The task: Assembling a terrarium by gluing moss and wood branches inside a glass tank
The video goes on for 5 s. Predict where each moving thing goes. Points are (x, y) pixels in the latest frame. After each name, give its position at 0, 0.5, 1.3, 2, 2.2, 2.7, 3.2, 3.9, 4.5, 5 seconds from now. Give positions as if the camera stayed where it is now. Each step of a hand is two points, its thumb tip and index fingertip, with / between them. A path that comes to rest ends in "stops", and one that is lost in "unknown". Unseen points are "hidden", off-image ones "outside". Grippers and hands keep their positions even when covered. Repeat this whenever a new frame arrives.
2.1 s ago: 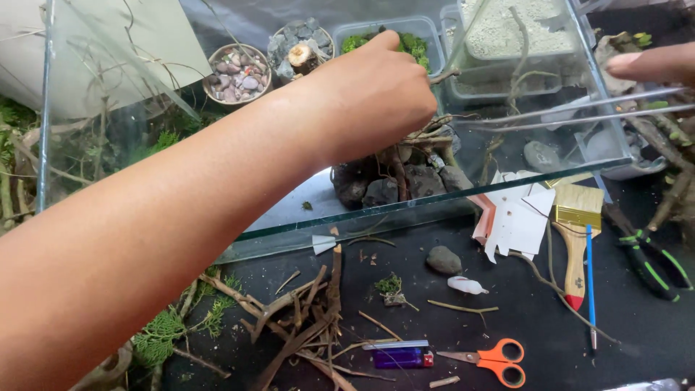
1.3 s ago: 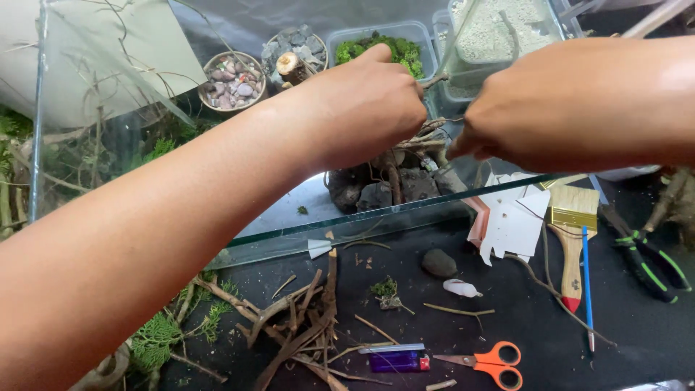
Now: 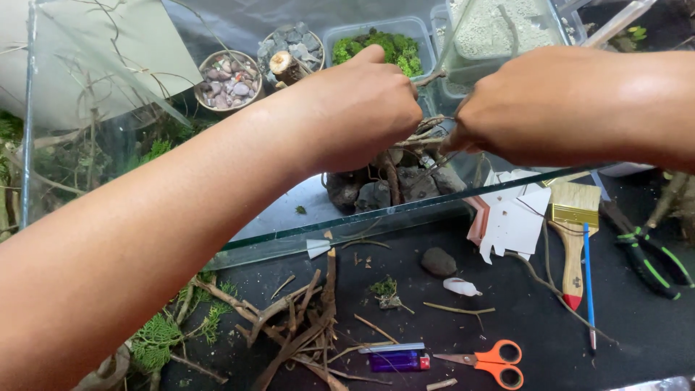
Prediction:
right hand: (488, 136)/(465, 155) (485, 139)/(467, 154) (473, 141)/(483, 150) (477, 140)/(475, 147) (473, 144)/(466, 146) (471, 141)/(484, 147) (478, 137)/(468, 149) (477, 135)/(463, 149) (476, 138)/(486, 143) (493, 127)/(481, 144)

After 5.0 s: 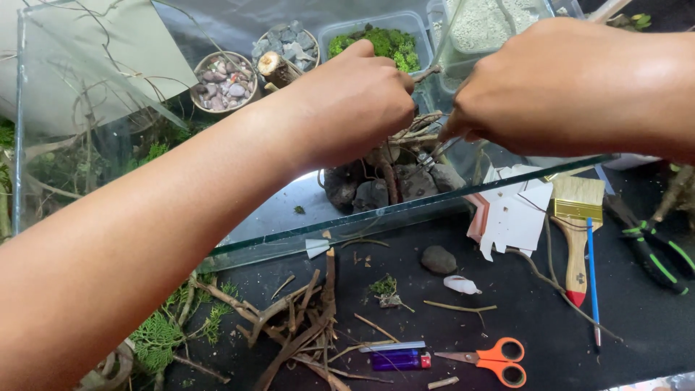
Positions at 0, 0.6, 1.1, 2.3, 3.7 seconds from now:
left hand: (378, 113)/(376, 127) (369, 115)/(371, 131) (369, 114)/(369, 130) (372, 115)/(371, 132) (361, 113)/(366, 129)
right hand: (489, 121)/(478, 139) (481, 127)/(464, 141) (487, 127)/(469, 144) (482, 132)/(458, 144) (485, 131)/(459, 146)

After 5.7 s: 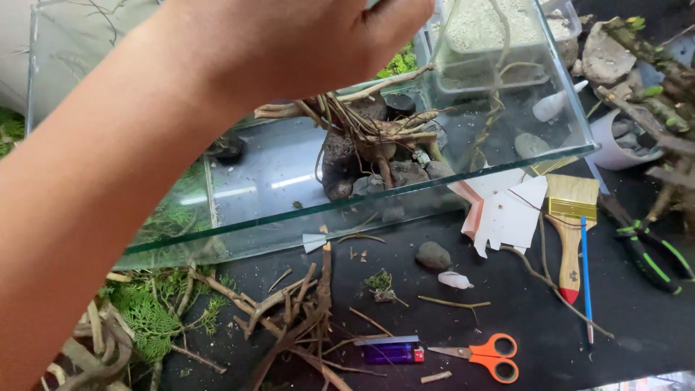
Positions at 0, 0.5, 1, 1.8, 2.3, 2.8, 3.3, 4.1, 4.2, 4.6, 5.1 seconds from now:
long metal tweezers: hidden (624, 206) (597, 190) (595, 235) stops
translucent hot glue stick: (387, 340) (387, 340) (387, 340) (387, 340) (377, 353) (367, 366) (363, 381) (342, 309) (345, 317) (346, 332) (310, 308)
blue lighter: (393, 353) (393, 353) (393, 353) (393, 353) (393, 353) (393, 353) (384, 376) (427, 337) (429, 323) (401, 320) (369, 337)

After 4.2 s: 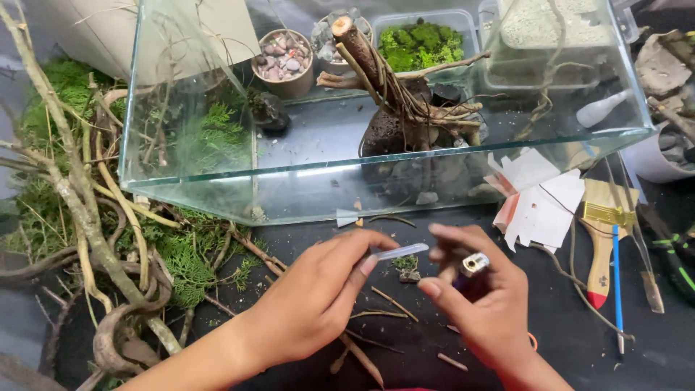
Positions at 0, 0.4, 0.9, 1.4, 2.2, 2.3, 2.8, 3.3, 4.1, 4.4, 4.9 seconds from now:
translucent hot glue stick: (397, 252) (388, 276) (358, 250) (382, 247) (384, 257) (385, 257) (391, 258) (392, 259) (388, 260) (387, 260) (394, 258)
blue lighter: (471, 272) (441, 272) (406, 289) (424, 263) stops
left hand: (375, 263)/(393, 252) (386, 293)/(388, 287) (350, 262)/(355, 253) (371, 260)/(373, 250) (374, 268)/(377, 257) (375, 267)/(377, 258) (379, 266)/(378, 264) (381, 268)/(380, 268) (378, 273)/(380, 261) stops
right hand: (422, 280)/(431, 238) (399, 274)/(405, 281) (387, 303)/(388, 291) (425, 249)/(409, 279) stops

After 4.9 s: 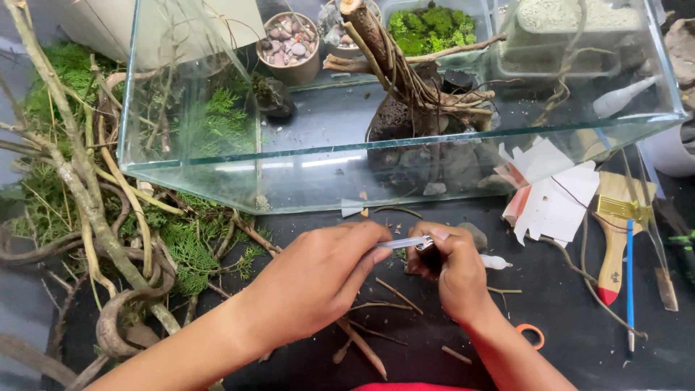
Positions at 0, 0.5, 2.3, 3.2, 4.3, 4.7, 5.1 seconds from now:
translucent hot glue stick: (402, 243) (402, 243) hidden hidden hidden outside (558, 265)
blue lighter: (428, 252) (428, 251) (419, 309) stops

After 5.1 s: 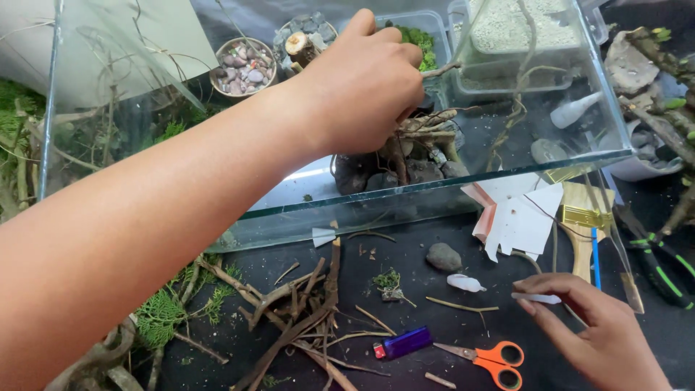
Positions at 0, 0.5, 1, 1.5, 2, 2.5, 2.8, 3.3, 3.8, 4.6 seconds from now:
translucent hot glue stick: (536, 298) (533, 294) (517, 287) (439, 295) (349, 278) (324, 288) stops
left hand: (389, 102)/(391, 116) (393, 99)/(385, 108) (391, 101)/(385, 114) (386, 88)/(381, 87) (353, 96)/(335, 88) (345, 96)/(323, 93) (342, 119)/(333, 111) (344, 142)/(340, 153) (351, 162)/(352, 169) (356, 195)/(366, 185)
right hand: (528, 311)/(523, 296) (527, 307)/(523, 287) (507, 296)/(507, 277) (441, 303)/(428, 288) (375, 292)/(364, 274) (356, 301)/(357, 290) (515, 205)/(508, 187) (419, 113)/(429, 123) (396, 133)/(392, 141) (392, 147)/(392, 153)

